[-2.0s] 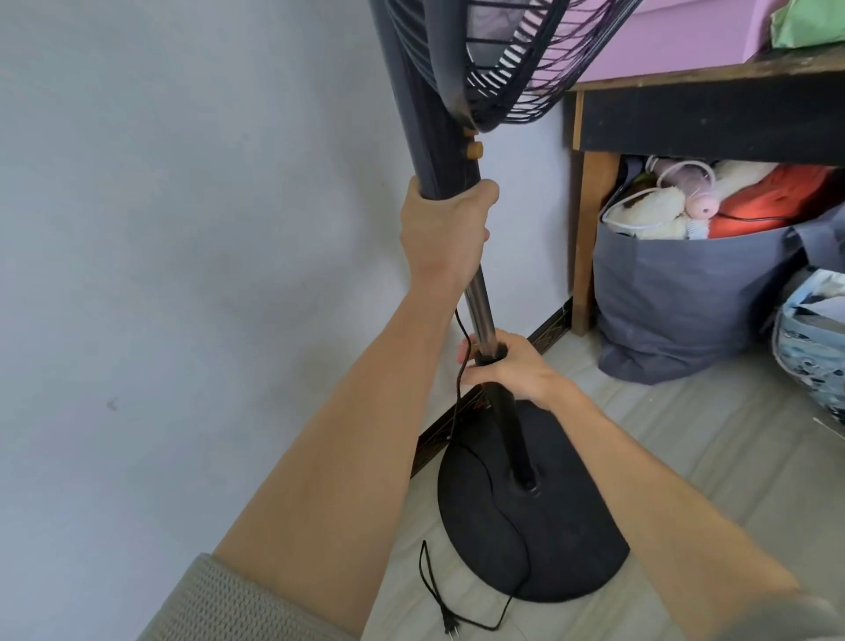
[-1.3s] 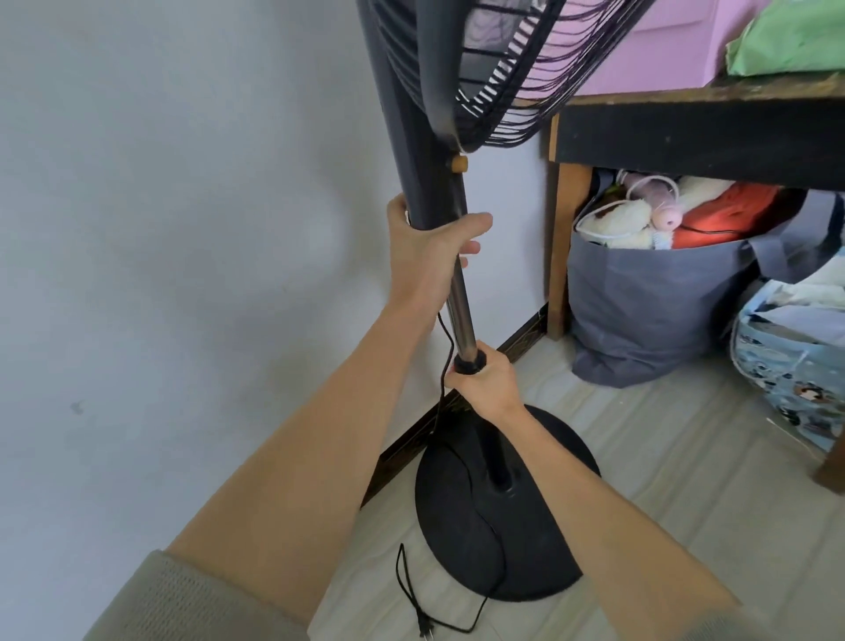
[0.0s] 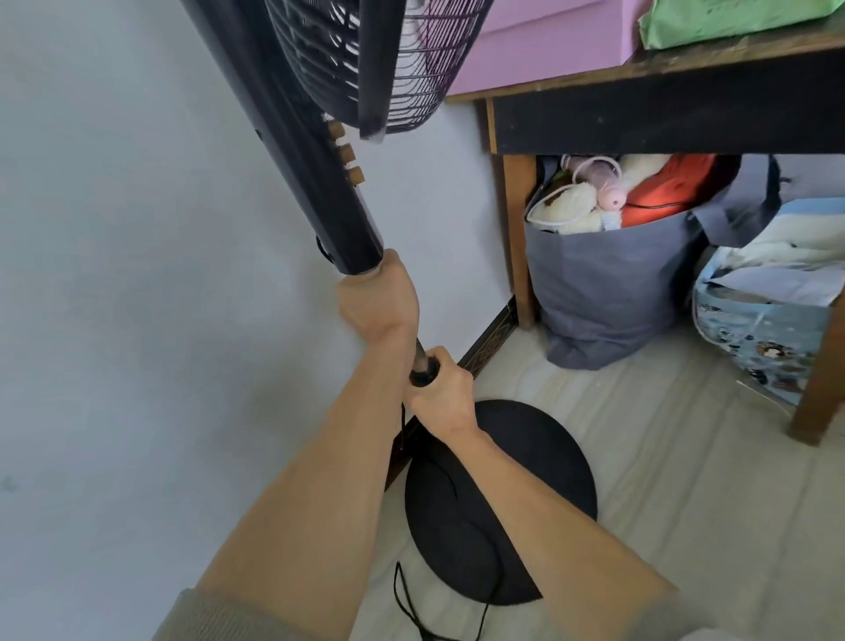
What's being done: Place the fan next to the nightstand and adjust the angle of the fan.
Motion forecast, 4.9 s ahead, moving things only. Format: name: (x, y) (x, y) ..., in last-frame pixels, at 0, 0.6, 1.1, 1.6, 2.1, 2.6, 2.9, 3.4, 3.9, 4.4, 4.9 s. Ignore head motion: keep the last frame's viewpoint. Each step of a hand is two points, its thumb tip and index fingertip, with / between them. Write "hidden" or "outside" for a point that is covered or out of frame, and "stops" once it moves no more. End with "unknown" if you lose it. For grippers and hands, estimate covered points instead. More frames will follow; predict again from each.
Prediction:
black pedestal fan: (354, 238) (361, 238) (356, 238) (413, 204) (507, 220) outside outside outside outside hidden hidden
black fan power cord: (475, 529) (475, 529) (475, 529) (339, 360) (459, 631) stops
left hand: (389, 261)/(387, 279) (401, 271)/(394, 294) (393, 271)/(387, 290) (343, 359)/(341, 371) (322, 433)/(335, 408) outside unknown
right hand: (401, 383)/(414, 375) (408, 404)/(416, 390) (406, 377)/(422, 375) (404, 401)/(427, 377) (386, 418)/(410, 432) unknown

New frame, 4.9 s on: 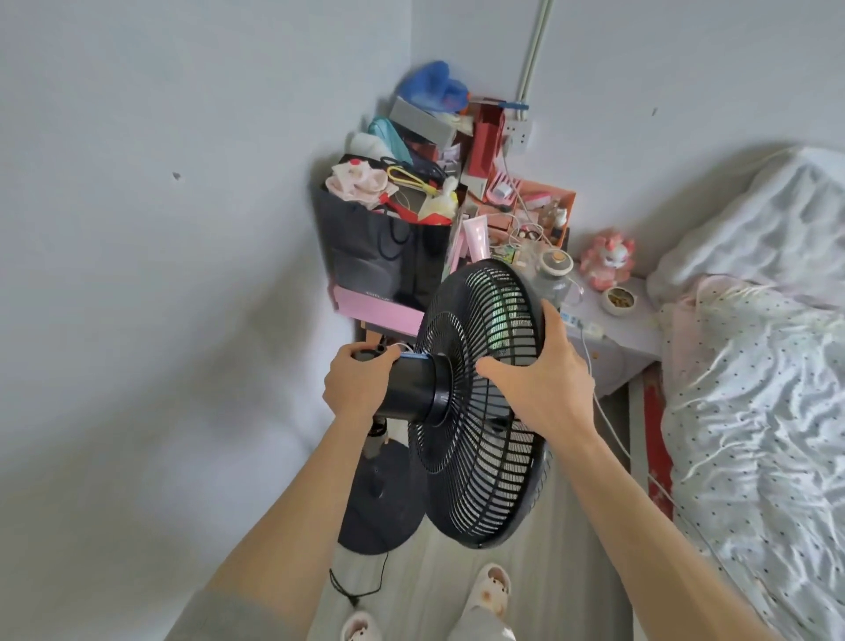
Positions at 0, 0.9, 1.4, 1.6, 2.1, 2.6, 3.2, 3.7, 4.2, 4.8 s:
black pedestal fan: (442, 410) (438, 414) (433, 433) (401, 444) (421, 417) (425, 415) (418, 405) (423, 409) (403, 447) (436, 426)
black fan power cord: (379, 585) (379, 585) (379, 585) (379, 585) (379, 585) (379, 570) (385, 563) (391, 481) (296, 474) (379, 366)
left hand: (395, 342)/(373, 345) (392, 344)/(369, 349) (306, 358)/(316, 357) (306, 410)/(317, 413) (339, 454)/(342, 429) (352, 451)/(358, 446) (365, 474)/(366, 450) (356, 488)/(346, 510) (344, 425)/(326, 449) (393, 335)/(383, 334)
right hand: (481, 358)/(542, 295) (477, 360)/(542, 300) (468, 362)/(525, 305) (388, 386)/(414, 335) (328, 392)/(345, 361) (343, 371)/(350, 359) (348, 362)/(347, 355) (352, 359)/(357, 350) (358, 347)/(375, 308) (468, 366)/(512, 297)

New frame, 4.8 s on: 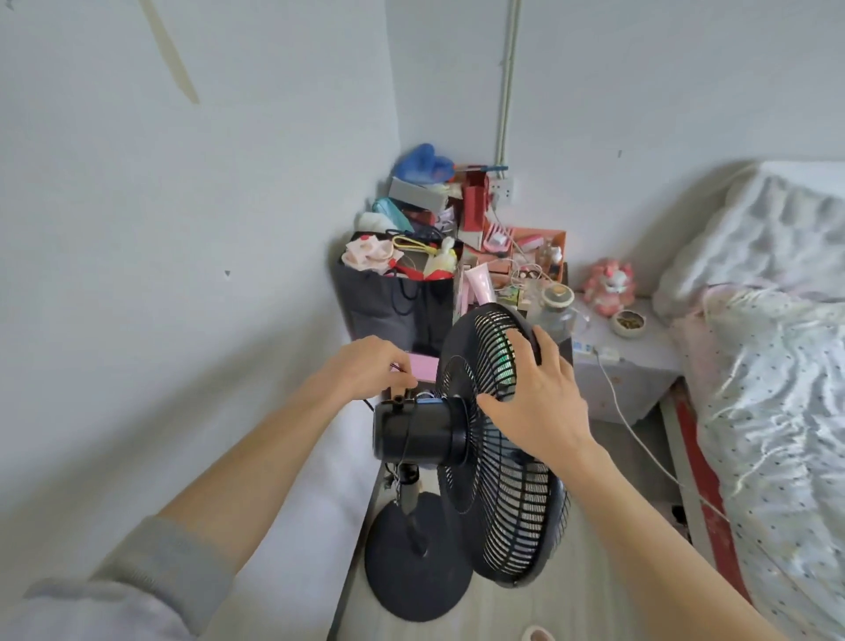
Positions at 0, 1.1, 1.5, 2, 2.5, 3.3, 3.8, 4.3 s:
black pedestal fan: (462, 452) (445, 469) (448, 475) (471, 464) (466, 464) (454, 475) (460, 468) (464, 456)
black fan power cord: (407, 416) (407, 456) (308, 539) (381, 456) (394, 459) (394, 441) (399, 426) (390, 435)
left hand: (414, 378)/(406, 379) (389, 487)/(395, 492) (409, 441)/(388, 450) (392, 388)/(399, 390) (377, 476)/(384, 481) (415, 476)/(388, 517) (417, 374)/(397, 405) (394, 386)/(381, 408)
right hand: (482, 395)/(511, 330) (477, 404)/(503, 341) (477, 412)/(503, 348) (494, 402)/(521, 339) (490, 406)/(515, 342) (483, 412)/(506, 347) (484, 406)/(509, 344) (486, 399)/(515, 337)

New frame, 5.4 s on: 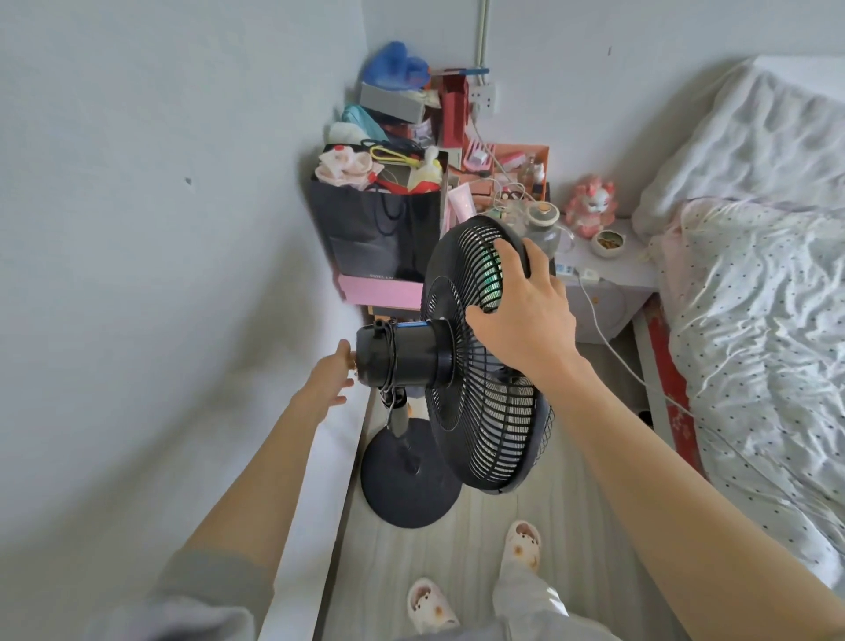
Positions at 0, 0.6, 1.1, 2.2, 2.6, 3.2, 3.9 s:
black pedestal fan: (449, 370) (458, 382) (463, 377) (458, 370) (455, 366) (456, 374) (457, 391)
black fan power cord: (391, 357) (397, 367) (386, 361) (386, 367) (386, 355) (403, 408) (403, 408)
left hand: (345, 342)/(363, 360) (411, 318)/(398, 325) (366, 329)/(361, 334) (382, 348)/(387, 358) (386, 297)/(372, 301) (425, 348)/(406, 329) (429, 350)/(411, 339)
right hand: (475, 306)/(501, 240) (480, 319)/(509, 251) (484, 318)/(513, 248) (479, 311)/(507, 243) (477, 305)/(507, 239) (478, 304)/(510, 239) (491, 328)/(551, 264)

